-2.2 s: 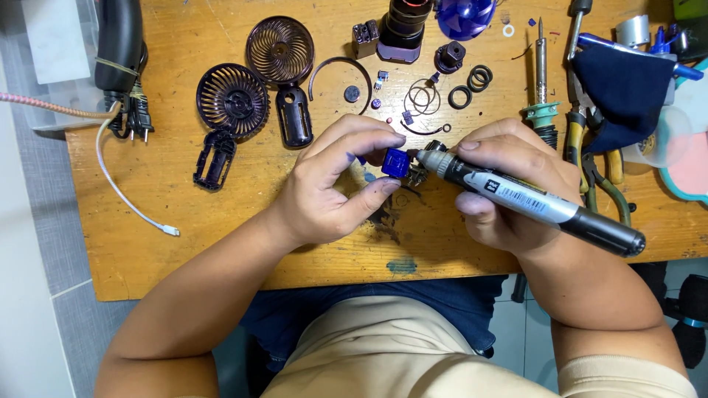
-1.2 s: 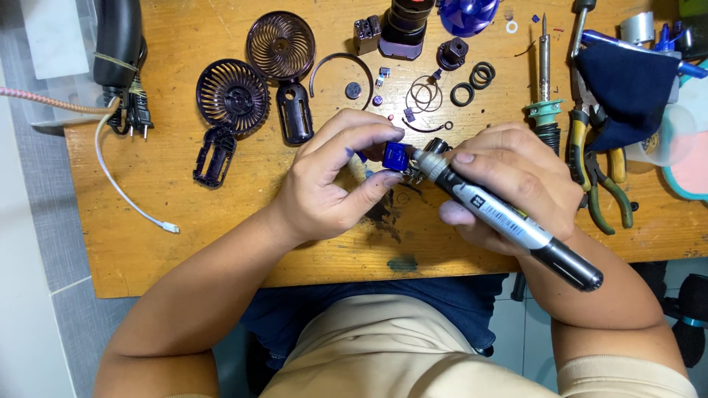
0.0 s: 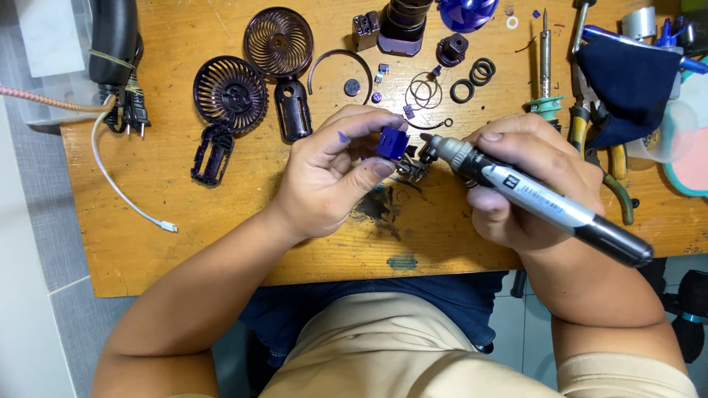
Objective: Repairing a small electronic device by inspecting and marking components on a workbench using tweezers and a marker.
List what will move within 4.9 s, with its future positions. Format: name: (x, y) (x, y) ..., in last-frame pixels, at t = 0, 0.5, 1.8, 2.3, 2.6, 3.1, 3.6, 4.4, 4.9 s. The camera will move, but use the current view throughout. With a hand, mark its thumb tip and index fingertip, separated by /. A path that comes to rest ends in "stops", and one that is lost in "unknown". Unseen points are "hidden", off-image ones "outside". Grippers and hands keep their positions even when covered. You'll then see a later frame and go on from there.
small blue-purple cube component: (393, 144) (395, 144) (392, 144) (392, 143) (392, 143) (375, 119) (388, 132) (396, 141) (395, 140)
black and silver marker: (535, 199) (513, 202) (504, 206) (504, 211) (512, 218) (517, 204) (510, 191) (521, 184) (534, 179)
left hand: (389, 165)/(395, 119) (392, 163)/(399, 121) (392, 158)/(396, 119) (392, 162)/(399, 120) (391, 162)/(398, 120) (368, 144)/(383, 105) (376, 154)/(399, 119) (385, 163)/(404, 124) (383, 160)/(404, 120)
right hand: (480, 196)/(487, 138) (448, 196)/(461, 147) (447, 193)/(454, 150) (445, 208)/(453, 156) (448, 213)/(458, 161) (454, 197)/(473, 151) (452, 187)/(473, 152) (458, 177)/(475, 150) (472, 169)/(492, 142)

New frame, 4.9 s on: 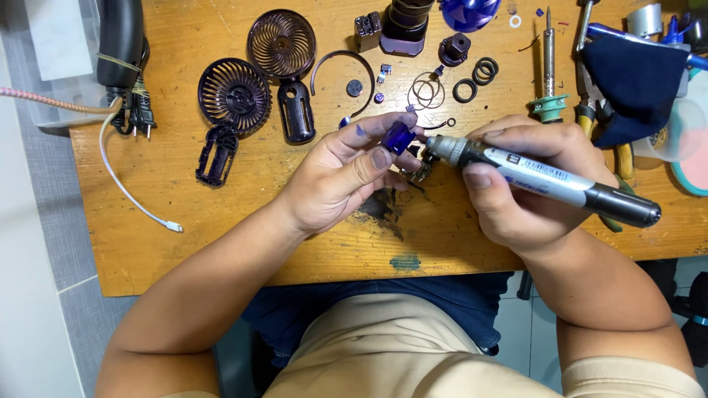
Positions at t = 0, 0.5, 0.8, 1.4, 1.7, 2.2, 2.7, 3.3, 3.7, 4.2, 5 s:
small blue-purple cube component: (398, 138) (399, 141) (396, 137) (398, 136) (392, 130) (402, 137) (399, 134) (408, 142) (411, 148) (414, 157) (418, 167)
black and silver marker: (538, 177) (538, 173) (515, 201) (530, 189) (521, 176) (480, 170) (475, 160) (481, 166) (486, 164) (496, 158) (500, 158)
left hand: (386, 158)/(407, 119) (389, 161)/(405, 121) (386, 158)/(404, 118) (381, 153)/(406, 119) (381, 151)/(406, 114) (387, 155)/(411, 119) (385, 151)/(409, 117) (392, 159)/(421, 127) (393, 163)/(422, 133) (400, 176)/(418, 143) (408, 185)/(427, 157)
right hand: (475, 167)/(495, 140) (472, 161)/(492, 137) (449, 196)/(465, 164) (464, 176)/(489, 146) (480, 160)/(498, 140) (429, 160)/(461, 140) (418, 167)/(463, 129) (435, 157)/(469, 132) (436, 161)/(468, 130) (440, 156)/(469, 119) (445, 161)/(468, 117)

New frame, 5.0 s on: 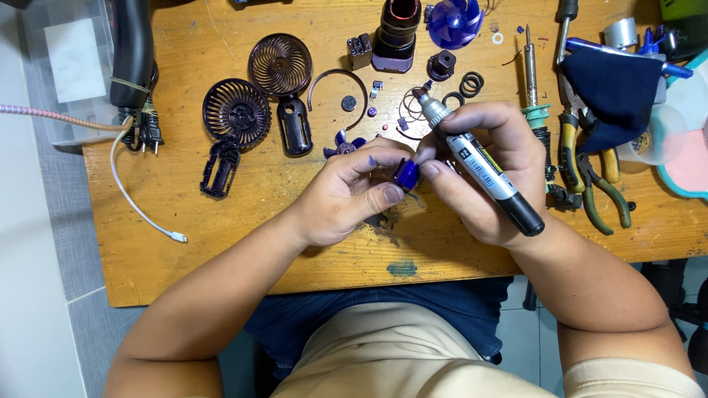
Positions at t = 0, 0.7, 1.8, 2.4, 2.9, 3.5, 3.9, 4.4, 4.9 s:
small blue-purple cube component: (406, 175) (408, 175) (391, 156) (394, 159) (398, 165) (392, 158) stops
black and silver marker: (480, 164) (480, 162) (520, 201) (506, 208) (518, 186) (502, 198) (499, 204) (486, 219) (490, 225)
left hand: (398, 192)/(416, 165) (400, 193)/(410, 159) (387, 177)/(388, 142) (390, 179)/(392, 143) (395, 182)/(395, 148) (388, 179)/(389, 145) stops
right hand: (430, 168)/(449, 127) (428, 166)/(443, 127) (457, 204)/(455, 156) (440, 214)/(439, 167) (449, 183)/(459, 136) (432, 200)/(446, 146) (430, 202)/(447, 148) (420, 213)/(443, 159) (421, 222)/(438, 169)

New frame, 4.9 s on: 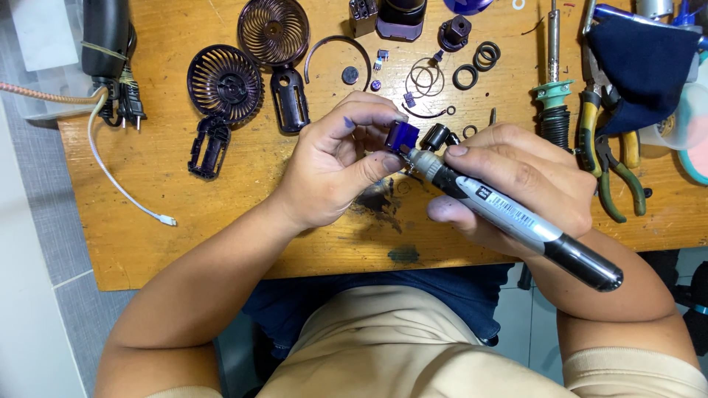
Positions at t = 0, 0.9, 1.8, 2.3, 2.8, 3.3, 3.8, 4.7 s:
black and silver marker: (510, 218) (530, 205) (552, 185) (539, 193) (544, 193) (530, 203) (546, 203) (493, 151)
right hand: (432, 212)/(452, 153) (448, 207)/(454, 151) (465, 174)/(479, 123) (457, 190)/(468, 134) (457, 184)/(470, 129) (447, 199)/(457, 142) (462, 204)/(466, 149) (428, 153)/(473, 113)

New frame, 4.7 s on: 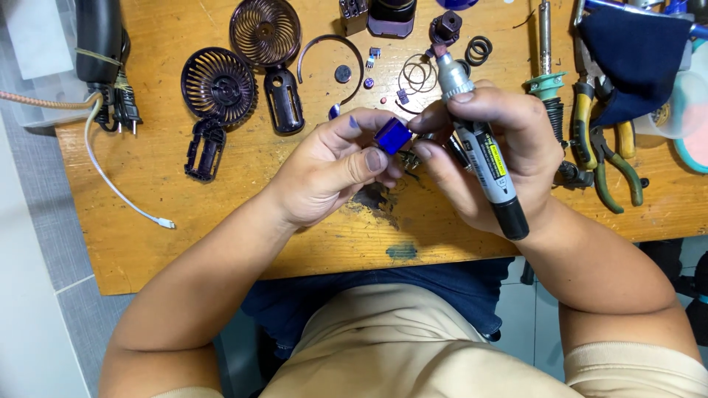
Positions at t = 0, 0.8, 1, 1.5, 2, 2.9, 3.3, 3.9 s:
small blue-purple cube component: (393, 136) (397, 148) (398, 153) (404, 161) (404, 165) (402, 164) (396, 151) (386, 136)
black and silver marker: (483, 145) (479, 155) (481, 158) (485, 152) (485, 156) (485, 150) (500, 137) (532, 183)
left hand: (380, 163)/(395, 123) (385, 171)/(401, 124) (387, 174)/(400, 128) (400, 187)/(397, 139) (400, 188)/(401, 141) (401, 186)/(400, 143) (393, 174)/(394, 131) (384, 164)/(388, 121)
right hand: (420, 149)/(462, 108) (424, 157)/(448, 116) (426, 159)/(445, 121) (433, 160)/(456, 123) (432, 163)/(449, 126) (430, 159)/(450, 115) (458, 140)/(469, 87) (461, 191)/(465, 131)

